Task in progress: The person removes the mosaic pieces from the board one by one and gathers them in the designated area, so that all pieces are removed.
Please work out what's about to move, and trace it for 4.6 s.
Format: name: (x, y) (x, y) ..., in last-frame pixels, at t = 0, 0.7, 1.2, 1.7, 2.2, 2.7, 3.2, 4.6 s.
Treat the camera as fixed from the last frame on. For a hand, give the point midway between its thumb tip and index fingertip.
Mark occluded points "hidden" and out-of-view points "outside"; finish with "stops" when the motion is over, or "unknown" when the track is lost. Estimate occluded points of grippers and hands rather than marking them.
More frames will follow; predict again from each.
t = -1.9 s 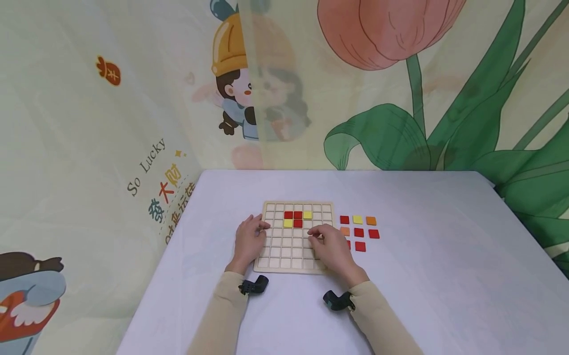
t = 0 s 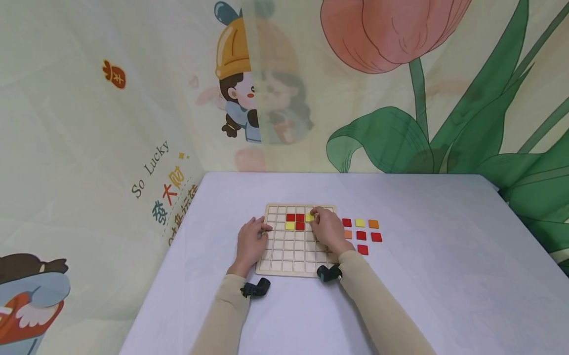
yellow square tile: (309, 218) (309, 218) (314, 216) (330, 224) (347, 231) (360, 234) (375, 236) (379, 248)
right hand: (309, 219) (307, 218) (313, 216) (328, 226) (347, 231) (359, 236) (376, 236) (380, 250)

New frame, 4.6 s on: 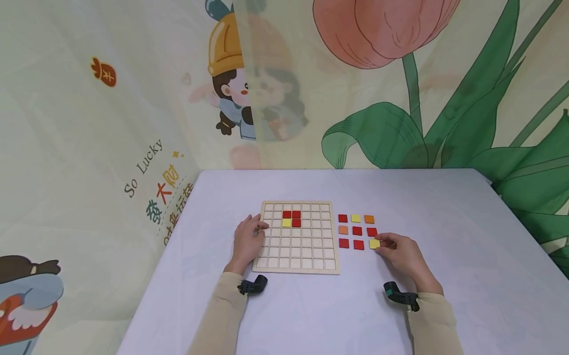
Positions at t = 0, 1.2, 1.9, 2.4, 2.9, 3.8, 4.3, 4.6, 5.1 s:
right hand: (376, 245) (376, 247) (375, 236) (346, 234) (322, 233) (297, 224) stops

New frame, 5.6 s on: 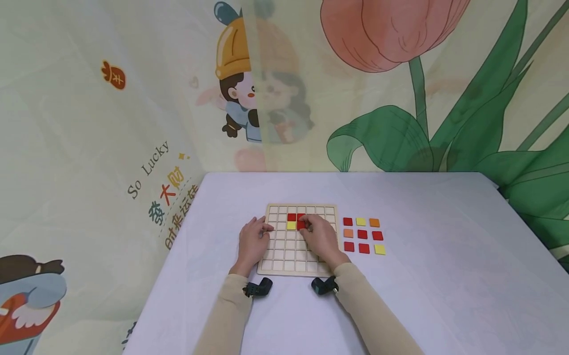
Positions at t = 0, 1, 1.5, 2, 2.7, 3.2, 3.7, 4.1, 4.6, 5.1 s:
red square tile: (301, 225) (324, 236) (343, 243) (350, 254) (350, 258) stops
right hand: (298, 226) (322, 237) (342, 245) (351, 257) (351, 261) (352, 261) (352, 256) (349, 248) (329, 246) (308, 238)

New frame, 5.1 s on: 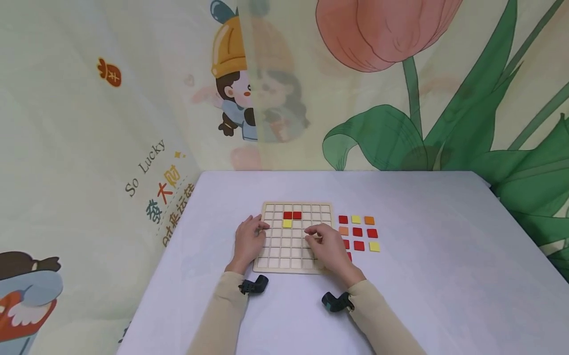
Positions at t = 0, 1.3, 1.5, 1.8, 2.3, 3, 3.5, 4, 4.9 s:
yellow square tile: (287, 224) (287, 224) (286, 224) (287, 224) (286, 224) (286, 224) (296, 220) (306, 223) (328, 231)
right hand: (304, 236) (289, 224) (288, 224) (287, 224) (287, 224) (286, 224) (295, 219) (304, 224) (328, 231)

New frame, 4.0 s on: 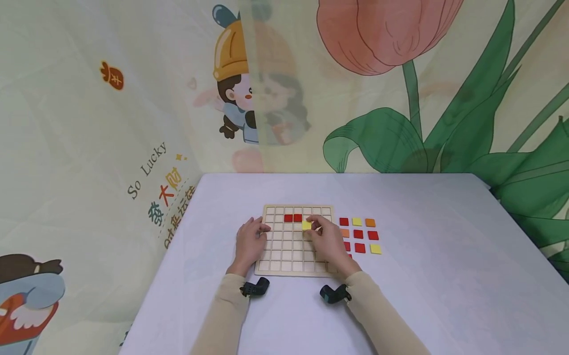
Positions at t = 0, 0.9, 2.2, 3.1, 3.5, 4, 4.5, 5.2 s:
yellow square tile: (307, 225) (330, 232) (361, 242) (369, 246) (366, 253) (362, 259) stops
right hand: (305, 226) (329, 233) (362, 243) (371, 248) (366, 254) (362, 260) stops

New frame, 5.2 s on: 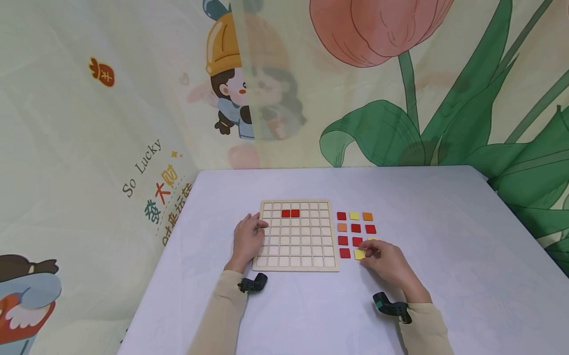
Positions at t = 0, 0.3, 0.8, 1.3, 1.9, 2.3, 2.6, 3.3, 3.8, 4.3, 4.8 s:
right hand: (359, 256) (357, 246) (333, 236) (311, 227) (300, 222) (297, 218) (298, 214) (296, 214) (293, 214) (292, 214) (299, 217)

